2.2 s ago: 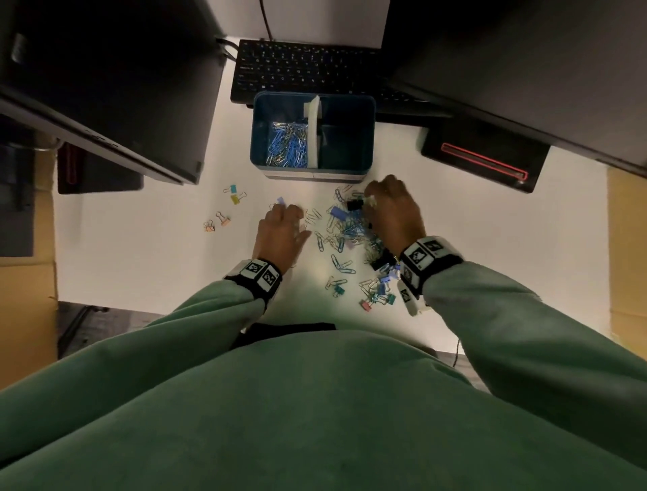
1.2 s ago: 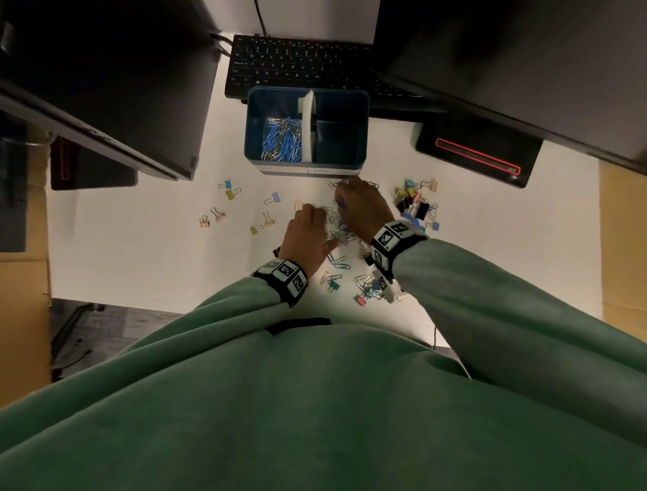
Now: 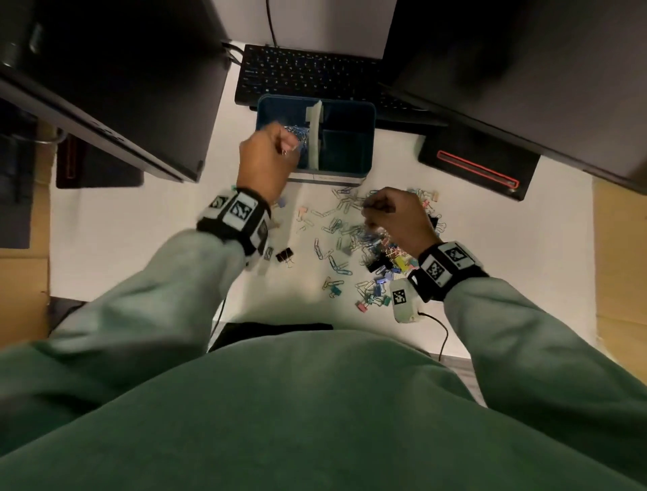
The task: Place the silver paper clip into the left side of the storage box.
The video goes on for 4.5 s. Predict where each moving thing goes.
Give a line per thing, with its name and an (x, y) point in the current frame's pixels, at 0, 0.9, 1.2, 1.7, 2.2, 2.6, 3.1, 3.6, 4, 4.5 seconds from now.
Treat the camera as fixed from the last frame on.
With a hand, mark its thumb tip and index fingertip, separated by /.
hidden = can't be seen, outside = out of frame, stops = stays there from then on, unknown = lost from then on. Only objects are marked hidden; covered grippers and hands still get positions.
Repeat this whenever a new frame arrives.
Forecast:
silver paper clip: hidden (307, 193) (307, 193) (307, 193) (307, 193) (307, 193) (310, 207) (313, 221) (283, 129) hidden
large black binder clip: (430, 221) (430, 221) (430, 221) (430, 221) (430, 221) (433, 222) (452, 233) stops
left hand: (292, 152)/(295, 148) (319, 217)/(330, 199) (326, 226)/(345, 200) (305, 230)/(307, 208) (293, 225)/(294, 202) (270, 225)/(275, 206) (326, 245)/(324, 219) (311, 224)/(316, 223) (284, 144)/(284, 125) (324, 251)/(302, 222)
right hand: (365, 214)/(365, 208) (313, 152)/(307, 142) (370, 218)/(360, 202) (356, 222)/(352, 196) (365, 219)/(366, 190) (393, 230)/(380, 205) (348, 233)/(342, 214) (362, 220)/(355, 218) (330, 156)/(326, 151) (336, 210)/(334, 199)

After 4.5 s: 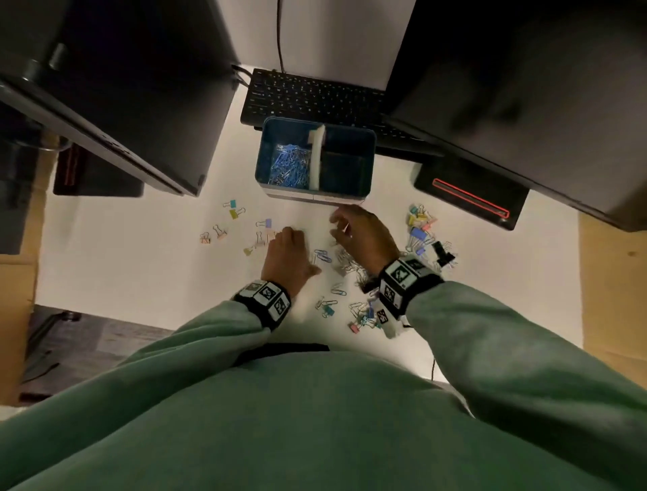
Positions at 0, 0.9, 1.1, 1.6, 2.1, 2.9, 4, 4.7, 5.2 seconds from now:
left hand: (320, 270)/(300, 241) (313, 259)/(313, 258) (312, 258)/(313, 258) (276, 167)/(278, 160) (299, 266)/(295, 265) (300, 247)/(301, 247) (303, 258)/(304, 248) (314, 258)/(314, 254) (331, 231)/(329, 223)
right hand: (334, 231)/(332, 220) (344, 251)/(344, 244) (353, 250)/(352, 247) (298, 157)/(295, 149) (344, 258)/(347, 241) (335, 260)/(332, 249) (341, 250)/(352, 240) (344, 263)/(341, 255) (341, 266)/(336, 257)

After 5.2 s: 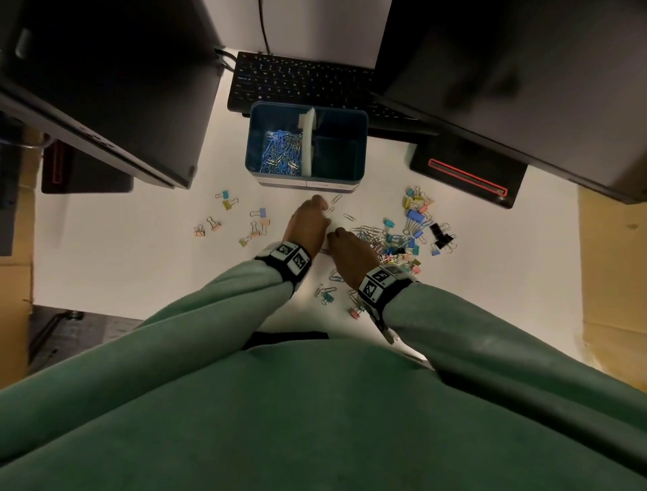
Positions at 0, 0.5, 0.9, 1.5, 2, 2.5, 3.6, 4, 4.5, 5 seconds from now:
left hand: (326, 218)/(324, 210) (303, 225)/(307, 214) (290, 231)/(289, 228) (311, 232)/(312, 233) (317, 224)/(316, 225) (273, 162)/(275, 159) (350, 235)/(346, 203) (340, 270)/(334, 252) (329, 266)/(326, 266) (335, 263)/(331, 258)
right hand: (338, 253)/(333, 244) (342, 243)/(342, 241) (291, 136)/(290, 126) (369, 196)/(379, 185) (364, 234)/(361, 237) (306, 155)/(303, 153) (374, 256)/(375, 245) (394, 234)/(396, 221) (359, 247)/(360, 244) (383, 204)/(377, 199)

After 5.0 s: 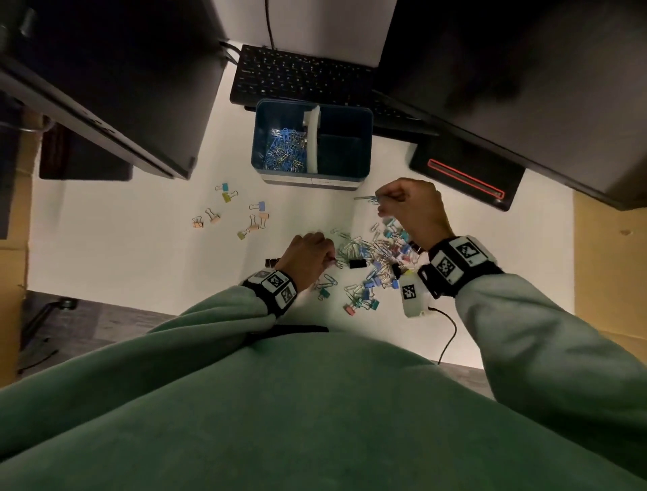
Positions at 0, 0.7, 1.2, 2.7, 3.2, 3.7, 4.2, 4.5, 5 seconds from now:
black binder clip: (357, 263) (364, 240) (369, 224) (356, 208) stops
left hand: (333, 259)/(328, 254) (337, 257)/(345, 221) (326, 269)/(326, 254) (331, 260)/(332, 254) (323, 260)/(330, 249) (305, 174)/(306, 168) (324, 284)/(314, 249) (315, 268)/(314, 260) (299, 209)/(302, 207)
right hand: (382, 201)/(377, 196) (351, 257)/(363, 240) (365, 231)/(375, 222) (358, 239)/(352, 234) (284, 142)/(287, 141) (345, 275)/(350, 241) (345, 257)/(341, 250) (345, 255)/(343, 249) (332, 213)/(331, 210)

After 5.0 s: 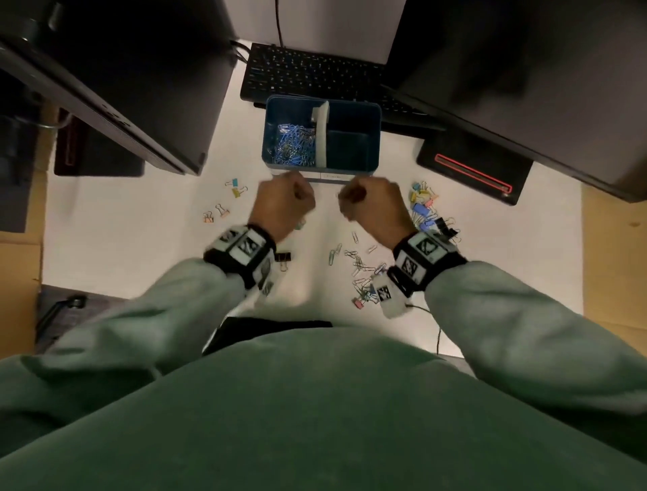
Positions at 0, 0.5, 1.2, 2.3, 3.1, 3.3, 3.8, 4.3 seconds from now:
pink binder clip: (358, 303) (358, 303) (358, 303) (358, 303) (391, 293) stops
left hand: (310, 202)/(312, 200) (312, 199)/(304, 199) (344, 262)/(340, 244) (371, 265)/(369, 243) (353, 267)/(354, 250) (374, 251)/(387, 225) (387, 262)/(404, 238) (379, 275)/(399, 254)
right hand: (342, 205)/(341, 202) (342, 191)/(344, 188) (372, 275)/(377, 258) (387, 285)/(389, 276) (397, 286)/(398, 276) (404, 259)/(403, 246) (424, 240)/(420, 239) (418, 254)/(416, 253)

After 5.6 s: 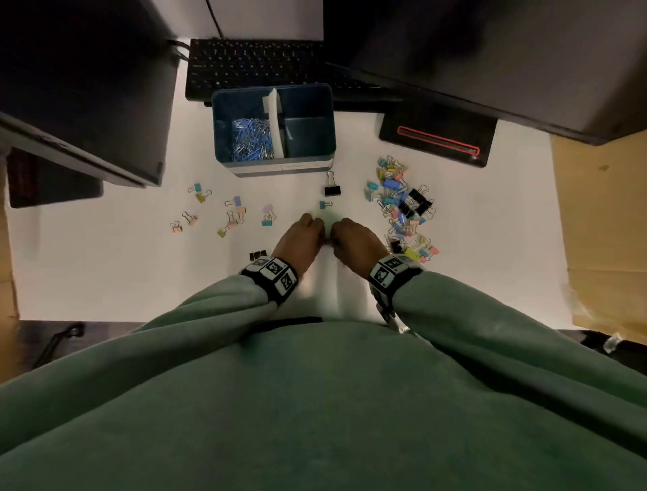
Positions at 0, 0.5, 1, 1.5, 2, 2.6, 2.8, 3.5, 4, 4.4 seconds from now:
left hand: (320, 239)/(317, 237) (312, 246)/(308, 243) (239, 140)/(245, 137) (319, 261)/(299, 244) (312, 246)/(312, 247) (228, 131)/(239, 131) (250, 162)/(251, 163) (311, 234)/(315, 231) (302, 238)/(312, 229) (229, 122)/(242, 123)
right hand: (337, 244)/(336, 240) (279, 161)/(275, 159) (312, 173)/(311, 160) (337, 252)/(339, 240) (331, 248)/(327, 242) (260, 136)/(256, 139) (280, 144)/(280, 144) (343, 240)/(335, 236) (346, 247)/(342, 236) (339, 240)/(341, 239)

